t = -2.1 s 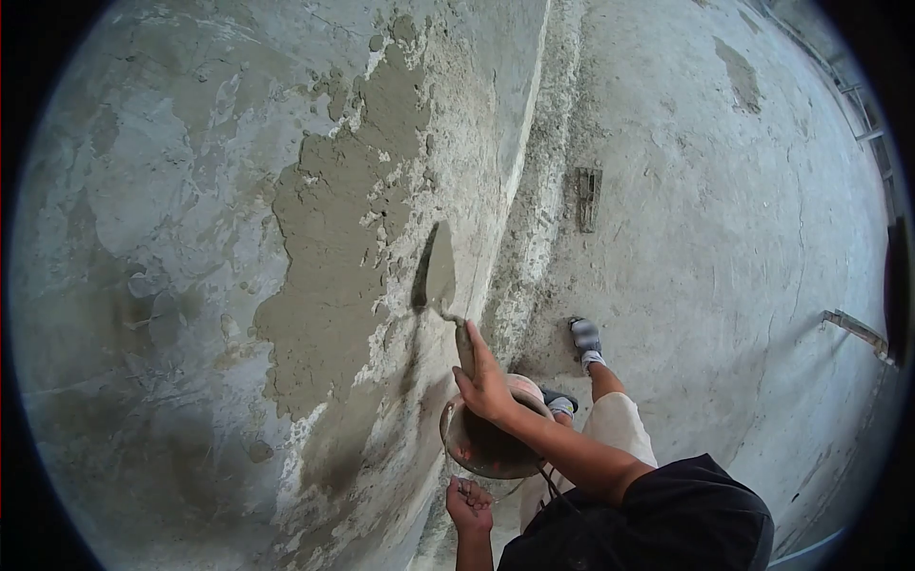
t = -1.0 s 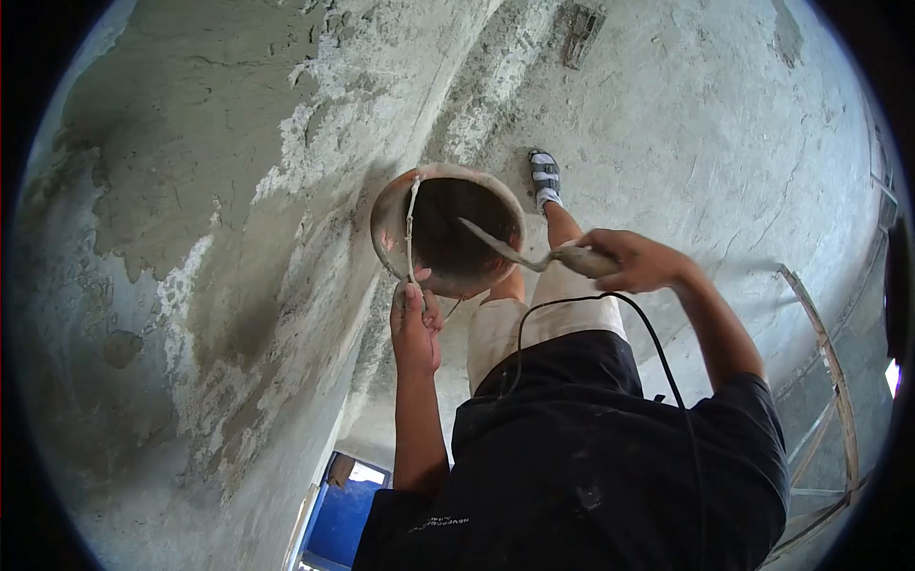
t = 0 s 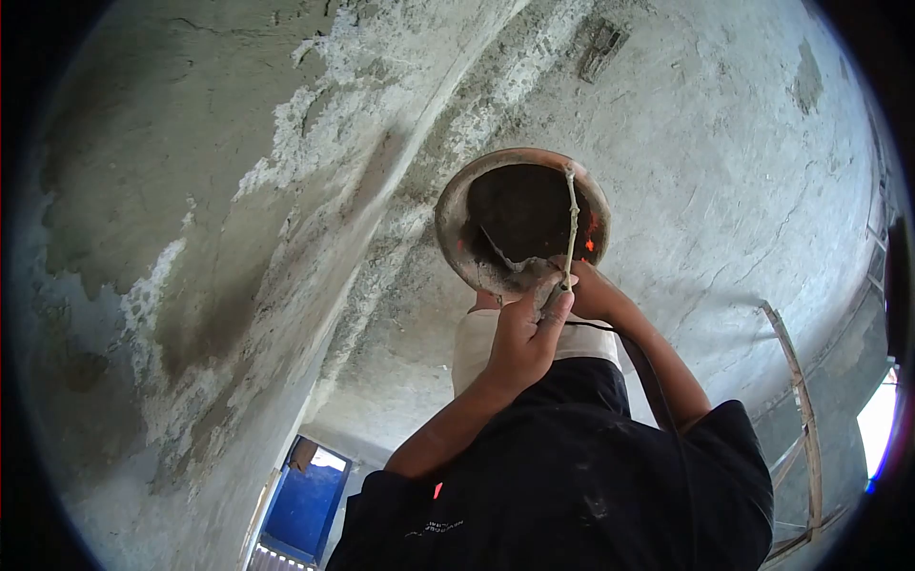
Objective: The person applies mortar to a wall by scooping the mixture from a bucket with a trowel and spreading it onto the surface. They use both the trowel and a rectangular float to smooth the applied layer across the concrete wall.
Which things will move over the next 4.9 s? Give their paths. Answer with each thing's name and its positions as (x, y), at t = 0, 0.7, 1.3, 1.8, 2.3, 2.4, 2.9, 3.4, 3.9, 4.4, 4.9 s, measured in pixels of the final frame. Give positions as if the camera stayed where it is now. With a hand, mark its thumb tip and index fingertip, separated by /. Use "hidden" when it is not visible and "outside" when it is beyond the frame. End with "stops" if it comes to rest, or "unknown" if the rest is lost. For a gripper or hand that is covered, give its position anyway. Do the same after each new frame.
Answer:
pointed mortar trowel: (497, 266) (472, 258) (568, 187) (362, 72) (405, 64) (360, 32) (401, 57) (401, 56) (360, 20) (590, 259) (509, 367)
round mortar bucket with handle: (522, 223) (488, 208) (463, 184) (411, 263) (399, 275) (403, 274) (407, 265) (412, 264) (416, 268) (435, 360) (539, 477)
left hand: (566, 299)/(572, 282) (536, 259)/(539, 245) (397, 242)/(429, 239) (348, 291)/(375, 293) (336, 304)/(360, 302) (337, 303)/(365, 295) (342, 295)/(370, 288) (347, 294)/(371, 297) (359, 298)/(376, 290) (365, 369)/(381, 325) (391, 549)/(417, 468)
right hand: (550, 286)/(550, 270) (537, 304)/(527, 297) (631, 280)/(610, 251) (407, 223)/(442, 162) (384, 202)/(437, 157) (363, 180)/(419, 125) (386, 187)/(439, 141) (392, 175)/(438, 134) (373, 151)/(422, 101) (642, 348)/(656, 297) (571, 376)/(580, 346)

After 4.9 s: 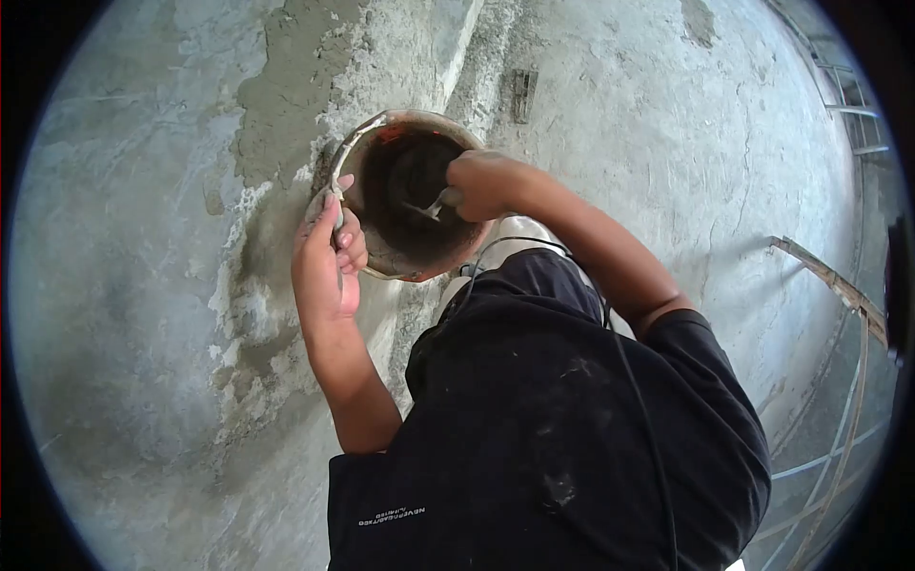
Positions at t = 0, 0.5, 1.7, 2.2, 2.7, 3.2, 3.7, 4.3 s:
pointed mortar trowel: (426, 213) (400, 241) (372, 63) (323, 79) (314, 93) (368, 98) (323, 125) (434, 185)
round mortar bucket with handle: (412, 194) (416, 194) (369, 301) (364, 299) (364, 300) (366, 297) (364, 305) (358, 302)
left hand: (331, 197)/(351, 183) (338, 179)/(363, 173) (294, 337)/(319, 328) (295, 344)/(318, 336) (298, 337)/(320, 330) (299, 337)/(321, 331) (301, 345)/(321, 340) (314, 327)/(332, 315)
right hand: (462, 204)/(470, 197) (446, 221)/(446, 215) (411, 126)/(424, 96) (371, 133)/(384, 94) (381, 155)/(384, 113) (420, 160)/(422, 124) (355, 197)/(368, 159) (489, 218)/(478, 202)

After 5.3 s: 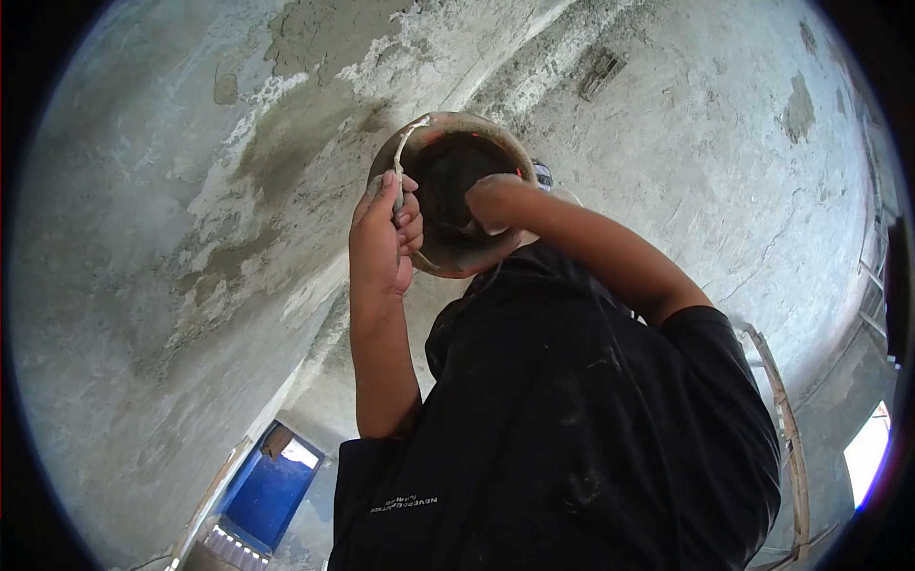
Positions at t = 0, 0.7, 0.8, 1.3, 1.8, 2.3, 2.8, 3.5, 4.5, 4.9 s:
pointed mortar trowel: (466, 228) (471, 214) (470, 201) (518, 2) outside outside (446, 20) outside outside (471, 39)
round mortar bucket with handle: hidden (399, 194) (400, 190) (393, 204) (374, 231) (373, 233) (374, 236) (379, 230) (414, 205) (422, 193)
right hand: (487, 219)/(484, 211) (552, 240)/(524, 204) (552, 232)/(524, 194) (537, 92)/(543, 55) (423, 75)/(458, 19) (416, 74)/(460, 26) (426, 86)/(457, 46) (429, 61)/(464, 19) outside (497, 122)/(514, 65)

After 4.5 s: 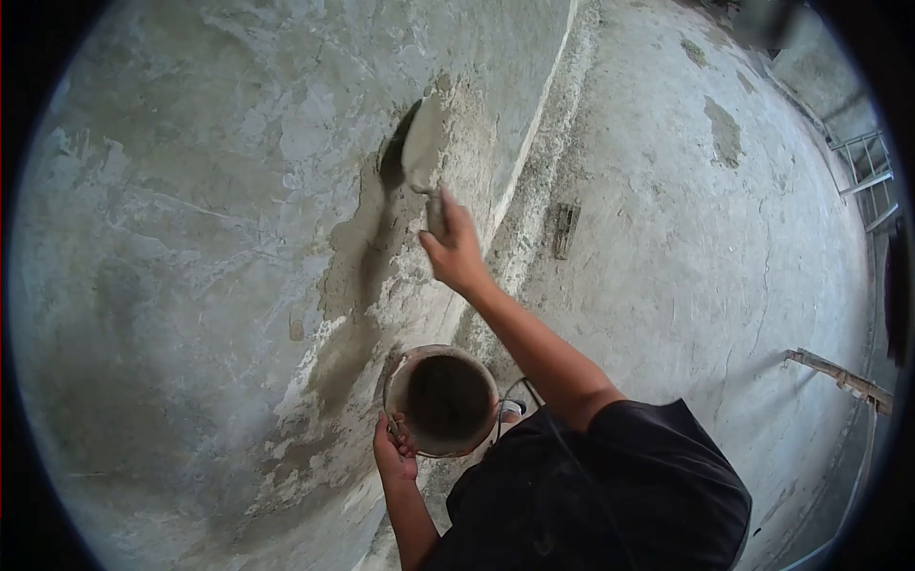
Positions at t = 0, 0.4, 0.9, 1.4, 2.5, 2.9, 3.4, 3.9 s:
pointed mortar trowel: (420, 164) (447, 269) (472, 369) (464, 394) (405, 195) (424, 207) (392, 262) (412, 200)
round mortar bucket with handle: (442, 400) (445, 389) (443, 370) (459, 361) (436, 397) (436, 393) (440, 393) (437, 401)
left hand: (379, 414)/(399, 418) (390, 396)/(408, 400) (401, 378)/(411, 369) (417, 363)/(429, 355) (351, 405)/(385, 400) (352, 406)/(385, 401) (361, 405)/(392, 400) (362, 413)/(391, 410)
right hand: (426, 241)/(449, 193) (483, 325)/(480, 279) (514, 369)/(504, 364) (490, 384)/(497, 383) (416, 268)/(436, 239) (436, 279)/(459, 251) (436, 330)/(444, 294) (418, 275)/(440, 243)

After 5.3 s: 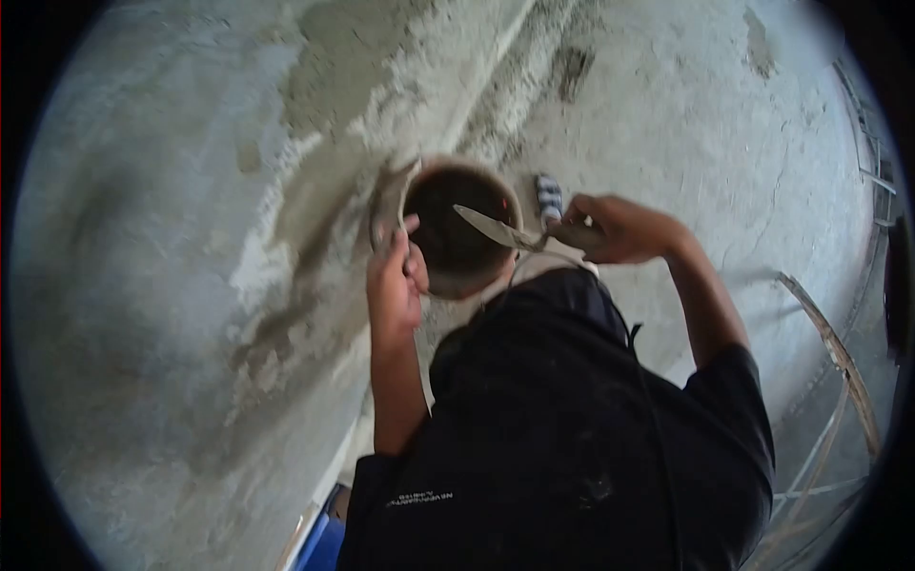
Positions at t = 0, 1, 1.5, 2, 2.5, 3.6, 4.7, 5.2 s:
pointed mortar trowel: (518, 238) (518, 229) (471, 50) (399, 64) (424, 65) (483, 274) (444, 270) (462, 289)
round mortar bucket with handle: (450, 227) (436, 237) (432, 257) (429, 247) (429, 251) (483, 236) (427, 248) (439, 255)
left hand: (397, 232)/(413, 224) (306, 284)/(377, 243) (297, 302)/(363, 271) (295, 300)/(355, 275) (301, 294)/(359, 272) (315, 284)/(414, 217) (292, 329)/(378, 277) (297, 284)/(389, 248)
right hand: (572, 248)/(570, 228) (613, 239)/(574, 227) (508, 124)/(522, 90) (428, 144)/(448, 107) (442, 146)/(468, 114) (543, 250)/(531, 244) (468, 266)/(476, 258) (520, 268)/(504, 263)

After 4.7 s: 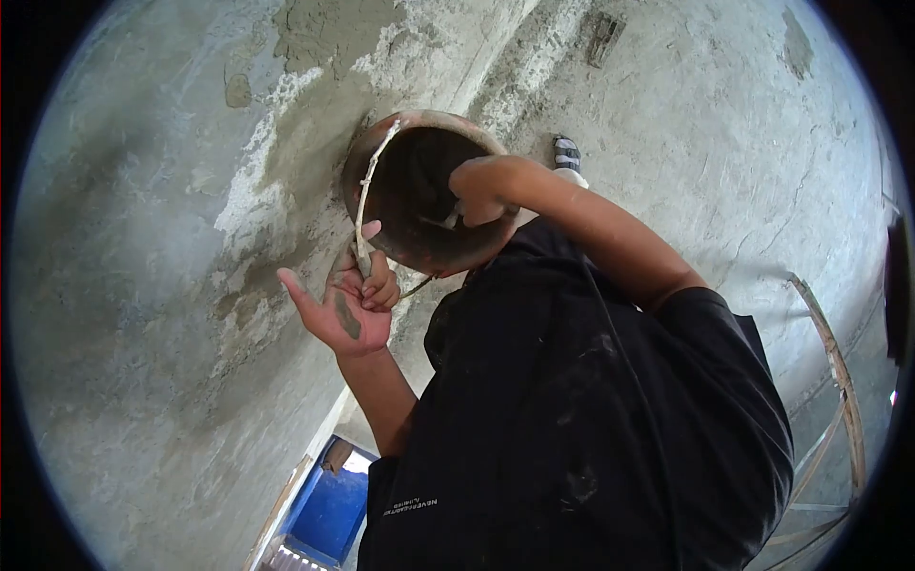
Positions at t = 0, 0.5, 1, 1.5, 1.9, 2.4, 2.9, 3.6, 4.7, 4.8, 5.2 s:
pointed mortar trowel: (449, 220) (467, 242) (518, 169) (469, 233) (469, 241) (542, 105) (419, 41) (386, 55) (400, 53) (411, 42) (425, 99)
round mortar bucket with handle: (430, 191) (442, 201) (429, 201) (453, 198) (450, 206) (420, 215) (429, 223) (422, 230) (435, 227) (440, 228) (440, 221)
left hand: (276, 275)/(374, 222) (284, 227)/(387, 190) (295, 226)/(380, 213) (312, 242)/(412, 239) (312, 229)/(408, 221) (300, 253)/(377, 240) (300, 258)/(372, 245) (297, 257)/(367, 252) (308, 254)/(375, 245) (307, 253)/(375, 246) (314, 241)/(387, 232)
right hand: (475, 217)/(485, 210) (532, 224)/(515, 218) (612, 203)/(587, 180) (500, 229)/(518, 230) (543, 238)/(523, 230) (633, 183)/(601, 137) (433, 124)/(468, 78) (390, 143)/(425, 96) (402, 132)/(433, 90) (406, 125)/(437, 84) (467, 176)/(481, 125)

